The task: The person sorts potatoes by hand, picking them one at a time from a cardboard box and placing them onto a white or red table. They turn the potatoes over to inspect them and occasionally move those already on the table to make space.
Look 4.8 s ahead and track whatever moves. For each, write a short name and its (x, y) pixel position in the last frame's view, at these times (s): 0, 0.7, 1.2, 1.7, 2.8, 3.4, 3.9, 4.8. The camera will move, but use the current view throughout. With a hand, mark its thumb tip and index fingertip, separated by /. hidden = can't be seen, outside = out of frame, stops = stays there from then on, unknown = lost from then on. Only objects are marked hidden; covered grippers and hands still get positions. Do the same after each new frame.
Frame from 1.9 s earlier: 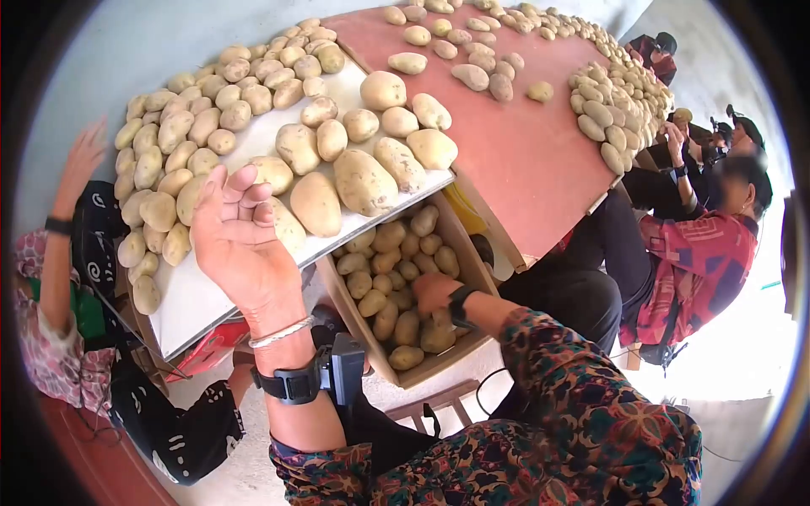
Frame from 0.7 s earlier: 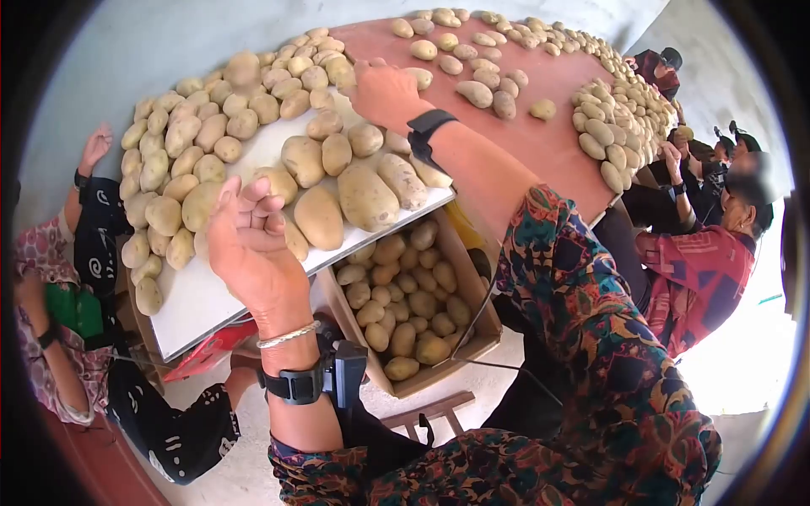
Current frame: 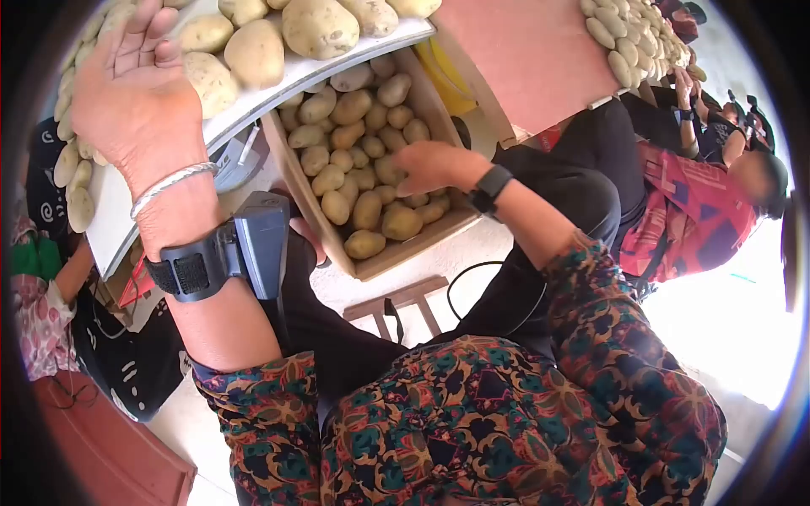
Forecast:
small pale potato: hidden hidden hidden (351, 191) outside hidden hidden hidden
oblong tan potato: hidden hidden hidden (350, 154) outside (442, 41) hidden hidden
left hand: (104, 52)/(125, 29) (95, 62)/(113, 38) (99, 55)/(116, 33) outside outside (398, 4)/(403, 31) (160, 5)/(141, 12) (334, 152)/(334, 145)
right hand: (401, 188)/(403, 172) (352, 218)/(327, 197) (346, 225)/(338, 199) (355, 214)/(347, 174) outside (518, 15)/(463, 9) (549, 15)/(504, 22) (641, 20)/(593, 9)

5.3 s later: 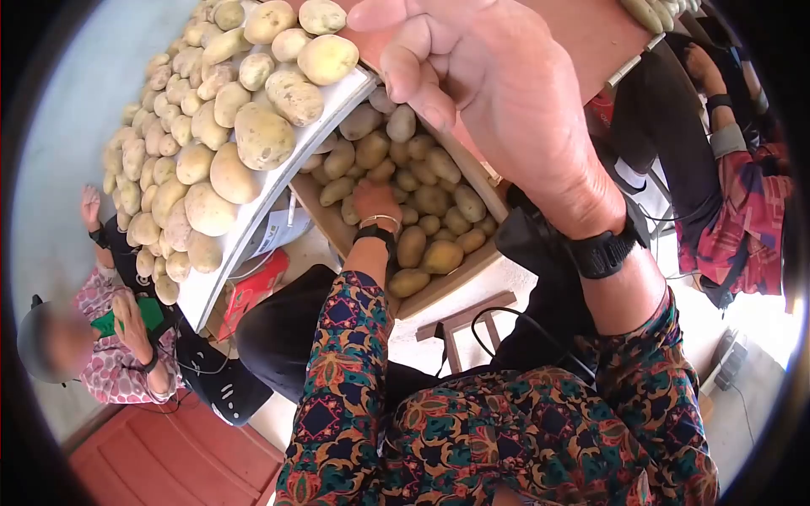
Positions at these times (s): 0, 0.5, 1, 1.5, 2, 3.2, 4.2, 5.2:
round yellow potato: hidden hidden (367, 207) (366, 257) (173, 195) hidden hidden hidden
long pale potato: hidden hidden hidden (385, 174) (377, 128) (220, 186) hidden hidden
left hand: (384, 199)/(380, 190) (347, 206)/(340, 194) (361, 221)/(359, 195) (390, 292)/(387, 242) (178, 194)/(170, 179) (192, 213)/(190, 197) (358, 150)/(353, 96) (461, 174)/(427, 134)
right hand: outside/(373, 37) outside/(389, 46) outside/(383, 41) (350, 195)/(358, 156) (334, 77)/(349, 105) (276, 170)/(298, 146) outside outside

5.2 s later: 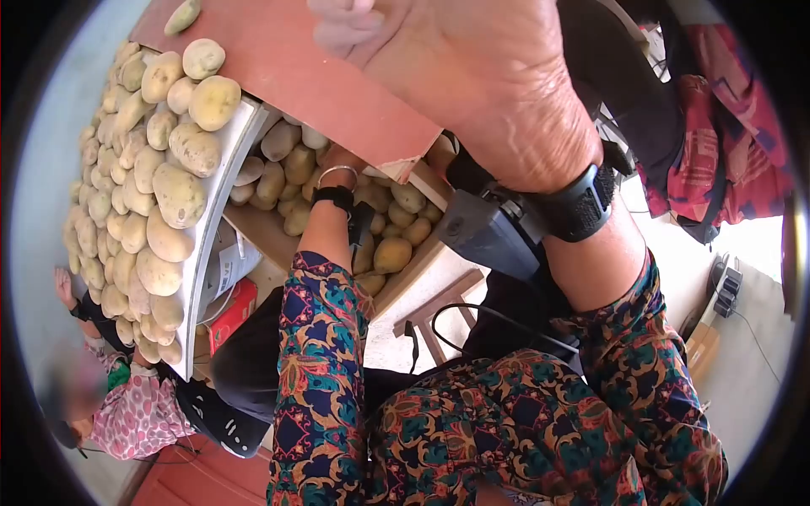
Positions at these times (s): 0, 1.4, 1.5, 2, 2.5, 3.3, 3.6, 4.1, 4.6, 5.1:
oblong blemished potato: hidden (244, 194) (231, 190) (133, 188) (106, 212) stops
oval cream potato: hidden (190, 188) (175, 199) (136, 285) (128, 318) (120, 217) (103, 252) (112, 258) (120, 263) (120, 263)
left hand: (396, 166)/(354, 133) (167, 236)/(161, 194) (140, 242)/(147, 204) (114, 326)/(112, 300) (118, 358)/(114, 332) (123, 339)/(125, 304) (127, 335)/(132, 301) (95, 335)/(90, 306) (195, 270)/(210, 257) (132, 273)/(138, 250)
right hand: outside (163, 246)/(196, 201) (150, 218)/(183, 193) (73, 215)/(92, 202) (79, 233)/(84, 203) (116, 251)/(102, 220) (104, 278)/(88, 252) (66, 309)/(74, 290) (346, 229)/(360, 213) (341, 192)/(347, 180)

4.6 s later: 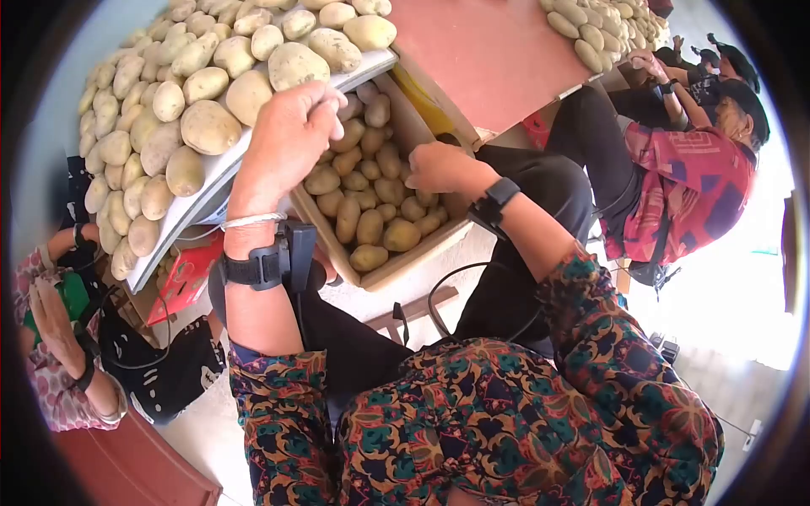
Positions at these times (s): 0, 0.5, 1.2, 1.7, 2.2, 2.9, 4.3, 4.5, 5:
oval yellowish potato: hidden hidden hidden (368, 168) (344, 68) (125, 158) (255, 45) (262, 49) (262, 49)
large pinkish-tan potato: hidden hidden hidden (398, 178) (399, 72) (241, 59) (216, 87) stops
left hand: (330, 104)/(341, 107) (293, 53)/(304, 49) (277, 44)/(286, 37) (271, 43)/(285, 38) (368, 42)/(354, 67) (88, 178)/(117, 140) (149, 80)/(174, 69) (150, 79)/(165, 68) (363, 136)/(362, 136)
right hand: (408, 175)/(419, 170) (373, 173)/(378, 168) (367, 175)/(382, 164) (367, 168)/(372, 171) (367, 89)/(354, 64) (234, 37)/(261, 31) (248, 38)/(266, 24) (268, 6)/(284, 2) (393, 29)/(394, 44)

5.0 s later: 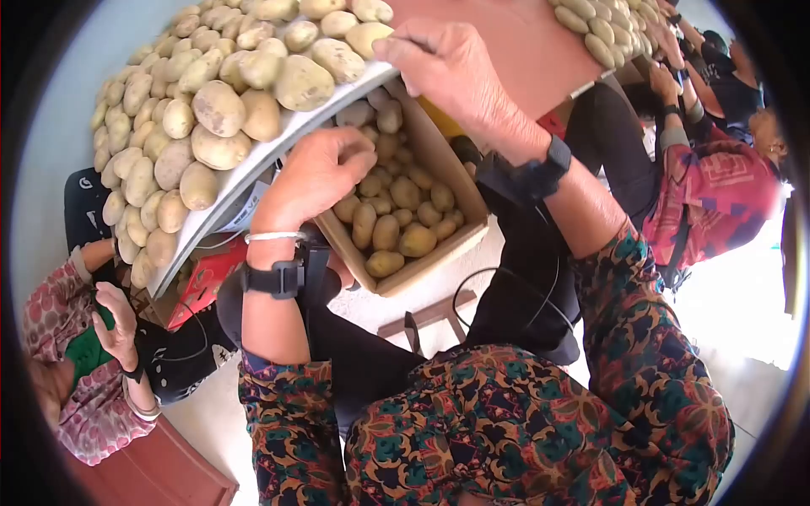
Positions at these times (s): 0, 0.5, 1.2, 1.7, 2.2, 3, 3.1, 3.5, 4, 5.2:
large long brown potato: hidden hidden hidden (414, 100) (351, 39) (307, 37) stops
large plump tan potato: hidden hidden (384, 206) (399, 120) (334, 127) (402, 102) (418, 89) outside (357, 9) (357, 9)
left hand: (363, 153)/(363, 151) (388, 241)/(375, 214) (393, 223)/(371, 197) (405, 150)/(395, 83) (333, 126)/(336, 100) (355, 92)/(389, 86) (344, 86)/(392, 83) (314, 96)/(348, 94) (287, 104)/(317, 92) (268, 93)/(305, 82)
right hand: (378, 47)/(383, 61) (482, 24)/(467, 41) (496, 25)/(480, 35) (423, 76)/(408, 85) (361, 17)/(363, 10) (400, 124)/(413, 83) (417, 84)/(418, 67) (340, 2)/outside (374, 22)/(374, 27) (430, 202)/(429, 197)

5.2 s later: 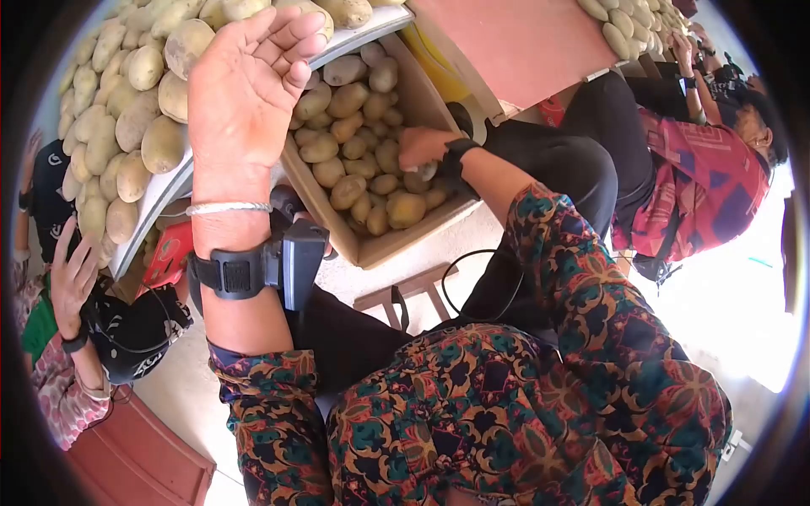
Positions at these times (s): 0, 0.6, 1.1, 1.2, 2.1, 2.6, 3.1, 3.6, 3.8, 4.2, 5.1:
large pale greenish potato: (427, 168) (416, 159) (457, 39) (463, 33) outside outside outside outside outside hidden hidden
large round golden potato: (405, 210) (405, 210) (410, 207) (409, 206) outside outside hidden hidden hidden hidden hidden
left hand: (248, 23)/(294, 16) (355, 101)/(356, 93) (411, 203)/(397, 189) (417, 208)/(399, 195) outside outside outside outside outside outside (215, 8)/outside
right hand: (416, 168)/(415, 163) (403, 163)/(415, 159) outside/(424, 24) outside/(433, 18) outside outside outside (450, 31)/outside (460, 21)/outside outside (345, 102)/(347, 88)

